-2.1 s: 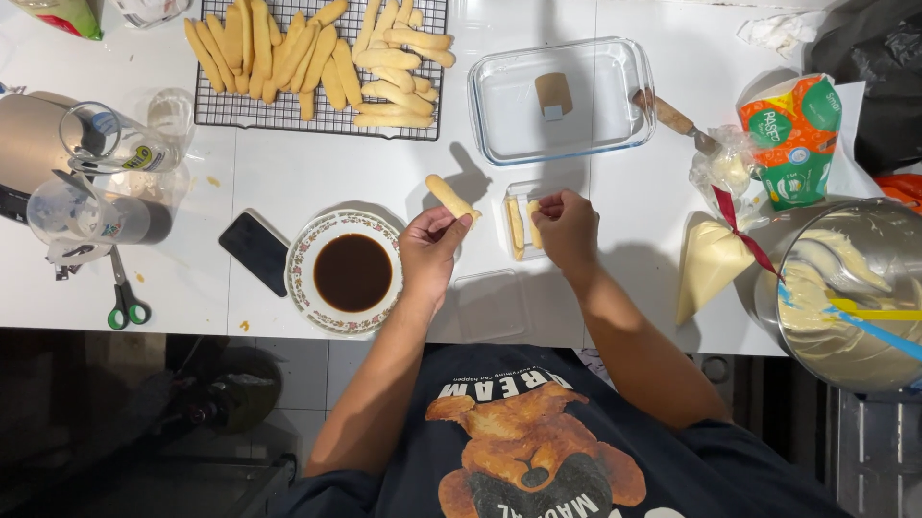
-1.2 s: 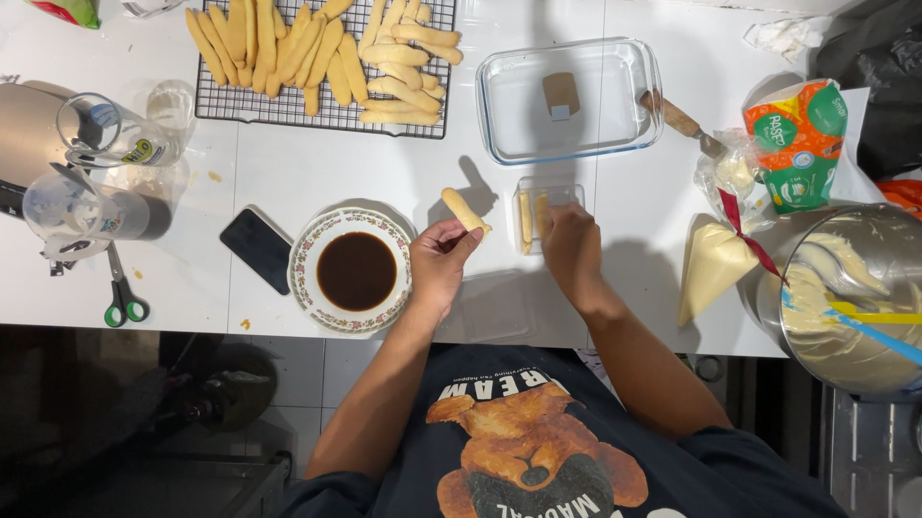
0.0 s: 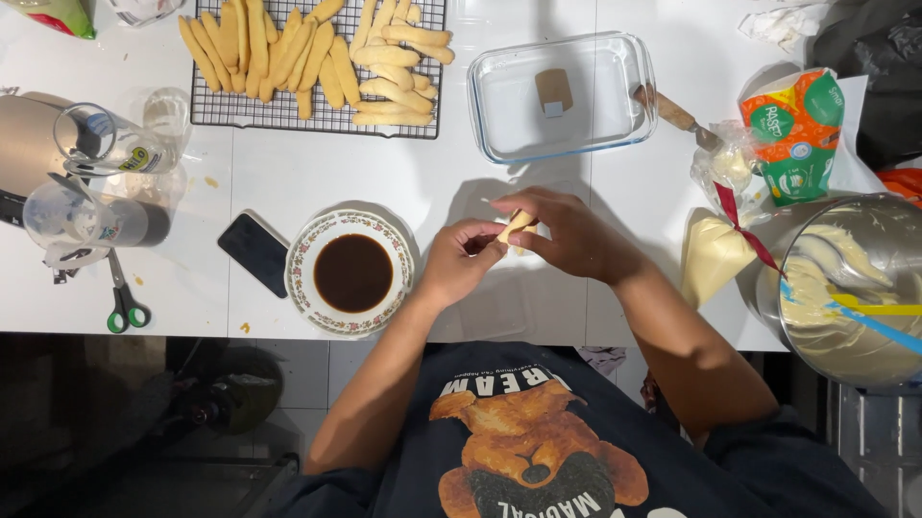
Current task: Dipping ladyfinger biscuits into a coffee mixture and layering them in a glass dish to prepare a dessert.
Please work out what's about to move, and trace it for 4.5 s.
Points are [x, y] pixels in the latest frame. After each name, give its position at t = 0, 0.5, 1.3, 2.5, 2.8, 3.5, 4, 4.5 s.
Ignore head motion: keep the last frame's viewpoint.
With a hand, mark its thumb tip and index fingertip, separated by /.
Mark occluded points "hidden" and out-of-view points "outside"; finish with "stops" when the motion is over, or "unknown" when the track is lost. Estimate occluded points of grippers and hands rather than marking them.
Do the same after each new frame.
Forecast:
ladyfinger biscuit: [514, 226] [530, 225] [529, 214] [525, 235] [527, 241] stops
left hand: [506, 247]/[506, 232] [519, 245]/[516, 231] [526, 227]/[520, 215] [517, 250]/[513, 243] [521, 249]/[516, 242] [530, 252]/[524, 244] stops
right hand: [511, 233]/[498, 205] [524, 237]/[521, 231] [530, 225]/[531, 209] [535, 234]/[533, 233] [534, 238]/[532, 237] [533, 252]/[535, 248] [539, 230]/[538, 223] [540, 226]/[536, 216]

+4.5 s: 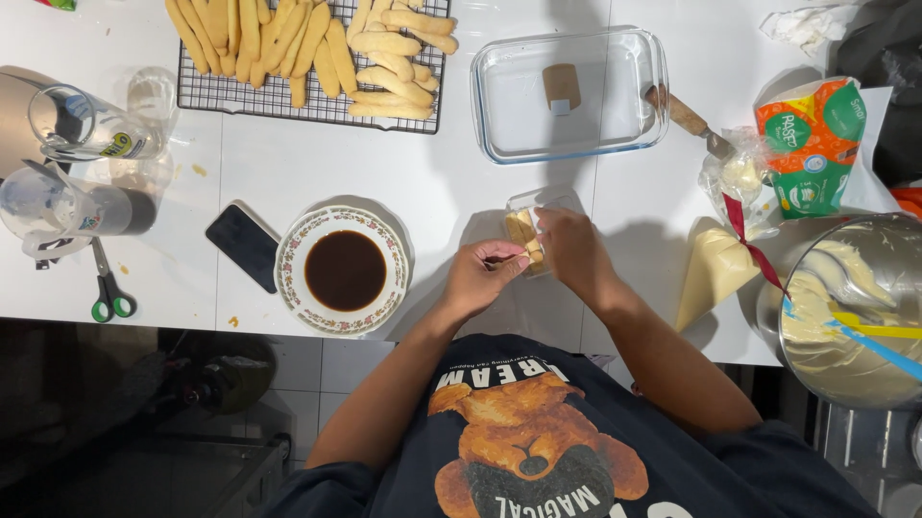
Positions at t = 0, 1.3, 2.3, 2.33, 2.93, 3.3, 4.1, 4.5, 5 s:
ladyfinger biscuit: [419, 22] [419, 22] [419, 22] [419, 22] [414, 24] [425, 21] [542, 219] [543, 213] [513, 208]
left hand: [528, 258]/[522, 249] [507, 265]/[505, 234] [491, 292]/[493, 241] [487, 299]/[487, 246] unknown
right hand: [541, 233]/[537, 222] [546, 230]/[546, 232] [540, 212]/[545, 195] [539, 207]/[544, 189] [421, 34]/[417, 7] [431, 40]/[433, 19] [558, 252]/[556, 232] [569, 243]/[569, 229] [586, 218]/[581, 195]

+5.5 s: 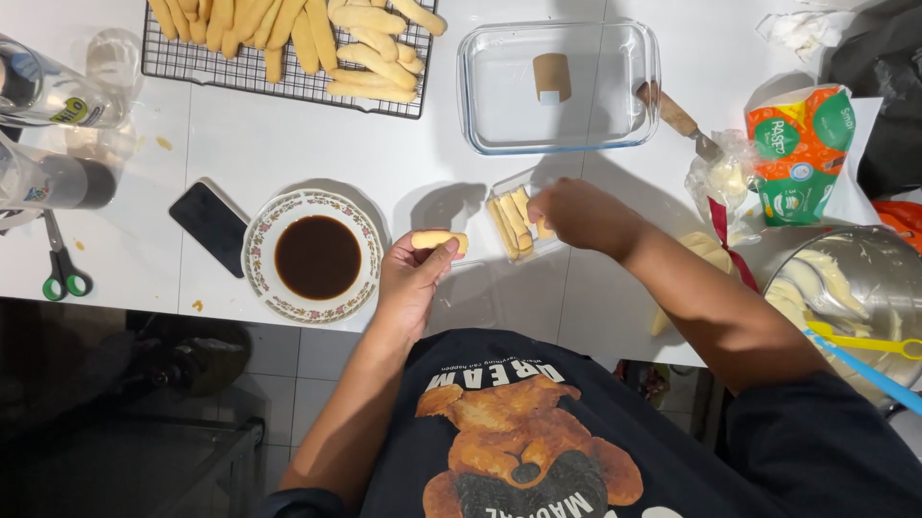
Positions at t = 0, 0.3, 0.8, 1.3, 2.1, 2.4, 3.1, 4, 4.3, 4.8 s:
small clear plastic container: [524, 217] [524, 217] [524, 217] [524, 217] [523, 220] [524, 219] [522, 221] [515, 217] [506, 220] [509, 211]
ladyfinger biscuit: [438, 240] [438, 231] [454, 225] [461, 217] [482, 241] [482, 241] [499, 245] hidden hidden hidden
left hand: [455, 241]/[446, 231] [458, 233]/[447, 224] [476, 228]/[468, 221] [481, 225]/[474, 218] [501, 245]/[491, 237] [503, 246]/[493, 238] [510, 249]/[514, 237] [466, 276]/[464, 231] [459, 290]/[486, 246] [463, 279]/[491, 245]
right hand: [546, 223]/[540, 221] [543, 223]/[545, 226] [548, 221]/[545, 222] [574, 222]/[566, 208] [525, 218]/[538, 217] [553, 226]/[551, 226] [520, 268]/[554, 217] [539, 217]/[544, 213] [533, 215]/[537, 209] [530, 227]/[533, 216]

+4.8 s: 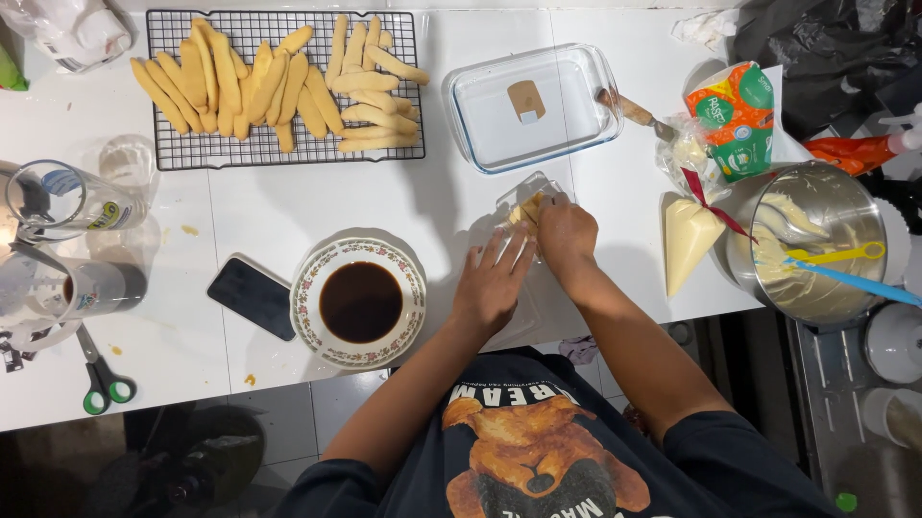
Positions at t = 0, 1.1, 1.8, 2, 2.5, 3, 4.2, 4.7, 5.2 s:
ladyfinger biscuit: [398, 66] [398, 66] [398, 66] [398, 66] [400, 53] [481, 133] [448, 205] hidden hidden
left hand: [510, 281]/[529, 245] [503, 288]/[528, 243] [494, 334]/[485, 287] [427, 386]/[419, 364] [373, 341]/[362, 317] [484, 132]/[477, 122] [476, 204]/[473, 201] [534, 265]/[535, 266] [533, 260]/[532, 268]
right hand: [552, 224]/[551, 215] [556, 223]/[554, 206] [507, 122]/[503, 104] [425, 74]/[418, 56] [416, 61]/[413, 51] [486, 134]/[486, 120] [576, 180]/[564, 178] [558, 203]/[557, 207] [561, 204]/[562, 209]

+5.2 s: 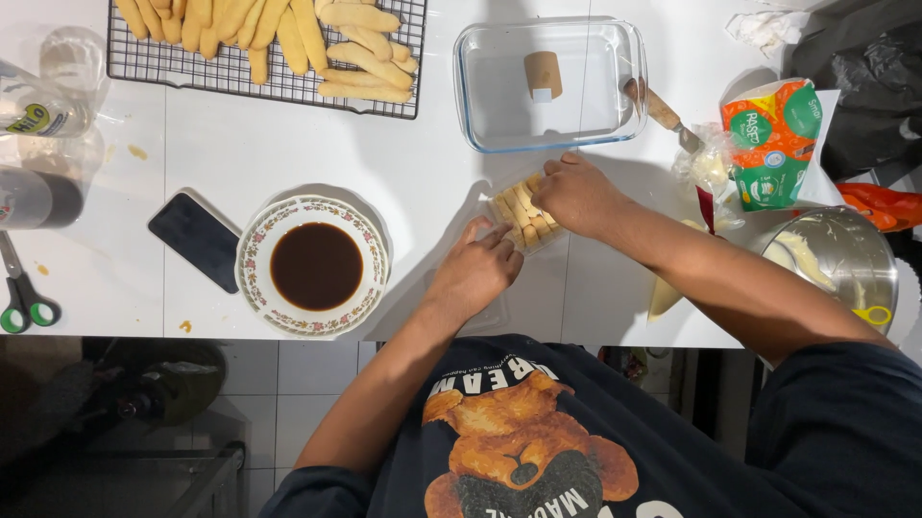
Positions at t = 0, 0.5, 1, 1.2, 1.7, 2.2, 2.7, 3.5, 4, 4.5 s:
small clear plastic container: [529, 211] [530, 216] [534, 222] [535, 223] [538, 215] [538, 211] [547, 205] [547, 211] [531, 211] [503, 222]
left hand: [507, 259]/[504, 268] [503, 263]/[501, 270] [501, 271]/[506, 273] [499, 275]/[510, 275] [518, 273]/[510, 267] [515, 259]/[511, 262] [524, 257]/[513, 263] [380, 21]/[379, 22] [395, 62]/[374, 29] [410, 459]/[431, 463]
right hand: [552, 203]/[551, 208] [548, 219]/[546, 211] [548, 223]/[550, 219] [554, 223]/[556, 224] [523, 276]/[539, 230] [528, 281]/[541, 232] [506, 291]/[541, 220] [587, 243]/[608, 214] [558, 244]/[563, 220] [462, 355]/[494, 296]

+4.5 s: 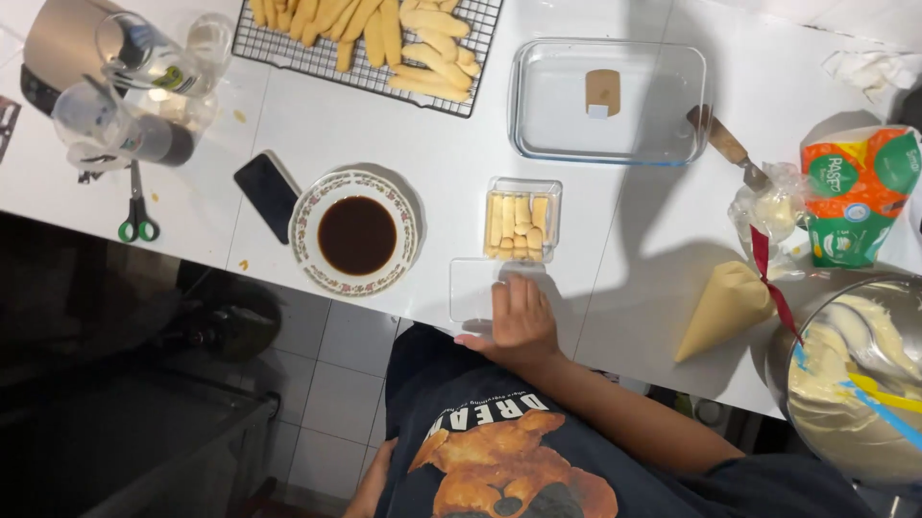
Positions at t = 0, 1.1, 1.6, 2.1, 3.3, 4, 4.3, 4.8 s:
small clear plastic container: [521, 222] [493, 222] [477, 232] stops
clear plastic lid: [483, 291] [619, 305] stops
metal spoon: hidden [108, 106] [108, 106] [108, 106] [43, 133] [80, 145] [359, 244] [380, 257]
left hand: [397, 432]/[417, 444] [265, 469]/[282, 457] [294, 446]/[322, 433] [155, 292]/[134, 276] [41, 168]/[46, 159] [56, 169]/[54, 161] [56, 195]/[37, 174] [67, 210]/[57, 192]
right hand: [457, 339]/[500, 292] [525, 258]/[530, 231] [486, 373]/[481, 345] unknown

